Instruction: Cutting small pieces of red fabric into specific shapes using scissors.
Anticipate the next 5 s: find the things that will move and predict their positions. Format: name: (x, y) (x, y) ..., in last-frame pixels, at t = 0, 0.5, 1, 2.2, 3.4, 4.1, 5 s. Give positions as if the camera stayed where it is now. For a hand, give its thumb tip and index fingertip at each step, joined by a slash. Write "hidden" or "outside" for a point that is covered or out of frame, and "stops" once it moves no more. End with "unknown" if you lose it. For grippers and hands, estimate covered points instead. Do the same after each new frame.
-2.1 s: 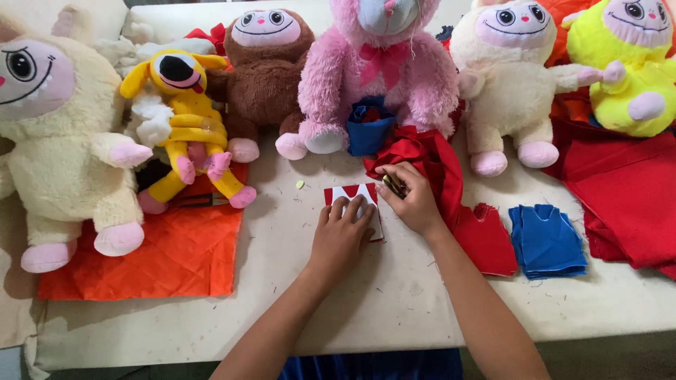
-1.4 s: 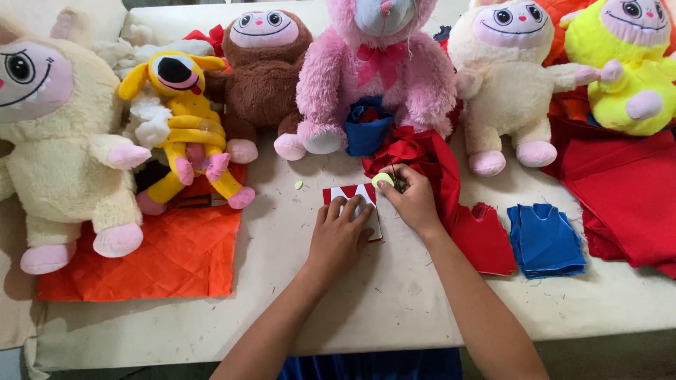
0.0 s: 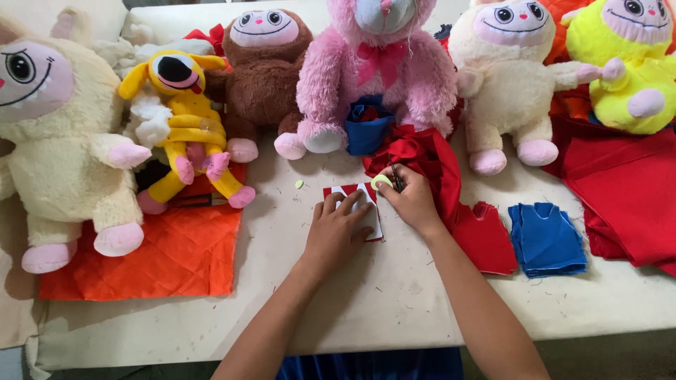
yellow tailor's chalk: (381, 183) (381, 185) (382, 194) (374, 177) (353, 187) (348, 185) hidden
black thread snips: (397, 179) (395, 181) (391, 190) (392, 173) (349, 178) (348, 176) (347, 191)
right hand: (379, 186)/(379, 177) (379, 187)/(376, 177) (376, 195)/(376, 189) (372, 178)/(378, 175) (350, 188)/(350, 181) (350, 186)/(349, 178) (362, 192)/(350, 186)

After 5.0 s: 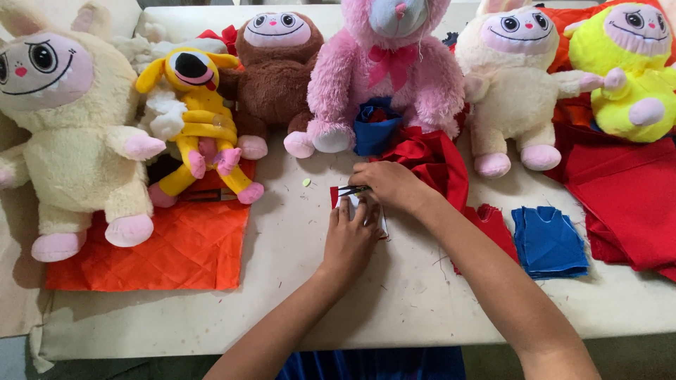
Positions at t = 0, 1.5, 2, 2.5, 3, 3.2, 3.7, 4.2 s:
yellow tailor's chalk: hidden (353, 192) (339, 235) (335, 243) (333, 240) (334, 242) (333, 237) hidden
black thread snips: (354, 190) (351, 183) (326, 230) (324, 243) (324, 242) (323, 244) (323, 238) (323, 224)
left hand: (373, 230)/(375, 213) (378, 240)/(374, 210) (373, 230)/(376, 232) (377, 226)/(378, 227) stops
right hand: (368, 191)/(358, 185) (349, 189)/(341, 183) (343, 227)/(326, 227) (342, 237)/(330, 239) (338, 230)/(330, 235) (337, 228)/(331, 236) (334, 221)/(331, 228) (328, 202)/(331, 211)

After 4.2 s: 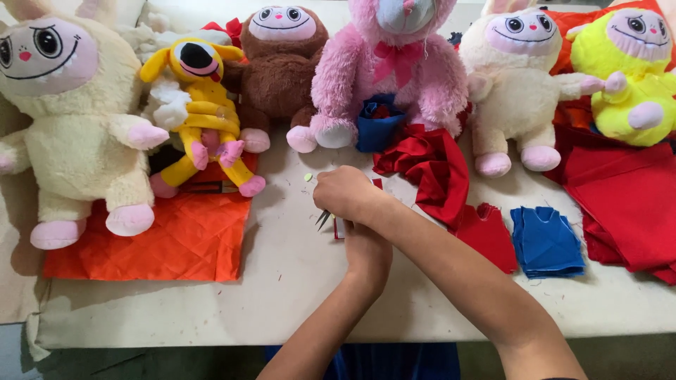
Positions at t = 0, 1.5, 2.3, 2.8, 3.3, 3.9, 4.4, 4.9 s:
small red fabric piece: (377, 185) (377, 185) (377, 185) (377, 185) (377, 185) (360, 212) (360, 195) (360, 182)
white paper template: (341, 227) (341, 227) (318, 172) (292, 178) stops
yellow tailor's chalk: hidden hidden (382, 168) (367, 182) (298, 167) (282, 163) stops
black thread snips: (323, 218) (338, 173) (395, 181) (390, 189) (387, 195) (379, 195) (396, 187) (403, 184)
left hand: (378, 228)/(375, 220) (376, 232)/(375, 206) (323, 180)/(324, 174) (363, 189)/(362, 183) (320, 175)/(313, 153) (355, 186)/(345, 165) (348, 175)/(353, 177) (356, 179)/(359, 172)
right hand: (329, 197)/(332, 206) (346, 158)/(349, 164) (381, 176)/(386, 164) (366, 190)/(369, 178) (377, 189)/(375, 180) (380, 205)/(371, 189) (374, 187)/(376, 181) (379, 177)/(383, 176)

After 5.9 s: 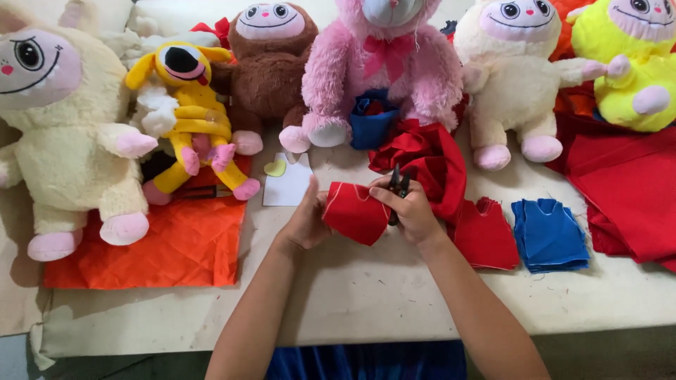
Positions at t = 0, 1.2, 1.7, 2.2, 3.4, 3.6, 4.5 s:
small red fabric piece: (356, 213) (343, 210) (341, 215) (346, 213) (344, 202) stops
black thread snips: (397, 190) (373, 198) (369, 201) (374, 198) stops
left hand: (312, 173)/(359, 199) (344, 193)/(351, 185) (352, 206)/(349, 181) (356, 202)/(356, 177) (353, 194)/(352, 165) (355, 197)/(353, 166) (359, 199)/(360, 168)
right hand: (366, 189)/(369, 183) (376, 183)/(362, 201) (366, 185)/(370, 213) (370, 185)/(377, 213) (375, 186)/(364, 202) (376, 185)/(367, 198) (369, 184)/(362, 191)

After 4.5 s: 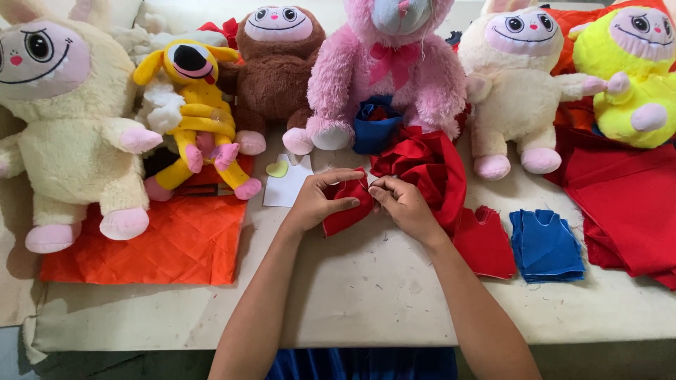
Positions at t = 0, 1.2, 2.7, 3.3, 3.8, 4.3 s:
black thread snips: (377, 197) (376, 186) stops
left hand: (360, 202)/(362, 171) (369, 206)/(370, 173) (375, 213)/(371, 160) (364, 199)/(360, 161) (370, 207)/(370, 168) (371, 208)/(372, 169)

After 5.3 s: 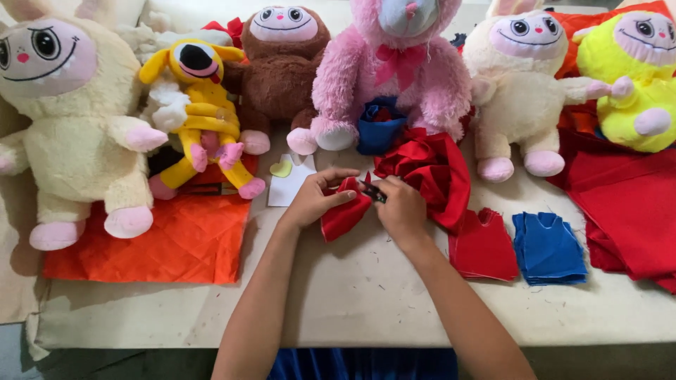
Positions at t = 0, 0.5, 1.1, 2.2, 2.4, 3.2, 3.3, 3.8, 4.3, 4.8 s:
small red fabric piece: (344, 212) (351, 220) (353, 215) (351, 184) (349, 196) (357, 176) (357, 178) (356, 177) (362, 176) (357, 167)
black thread snips: (373, 192) (417, 123) (378, 168) (400, 183) (394, 185) (401, 183) (400, 183) (402, 183) (402, 183) (391, 184)
left hand: (357, 197)/(358, 171) (362, 206)/(367, 181) (362, 205)/(361, 168) (341, 176)/(342, 167) (346, 182)/(351, 172) (359, 186)/(361, 174) (360, 186)/(361, 174) (352, 180)/(338, 167) (363, 183)/(369, 168) (359, 182)/(357, 155)
right hand: (376, 204)/(371, 185) (402, 123)/(398, 127) (360, 176)/(358, 163) (380, 180)/(384, 175) (372, 183)/(373, 178) (381, 178)/(388, 181) (382, 179)/(388, 181) (381, 176)/(388, 182) (379, 177)/(387, 185) (384, 173)/(381, 172)

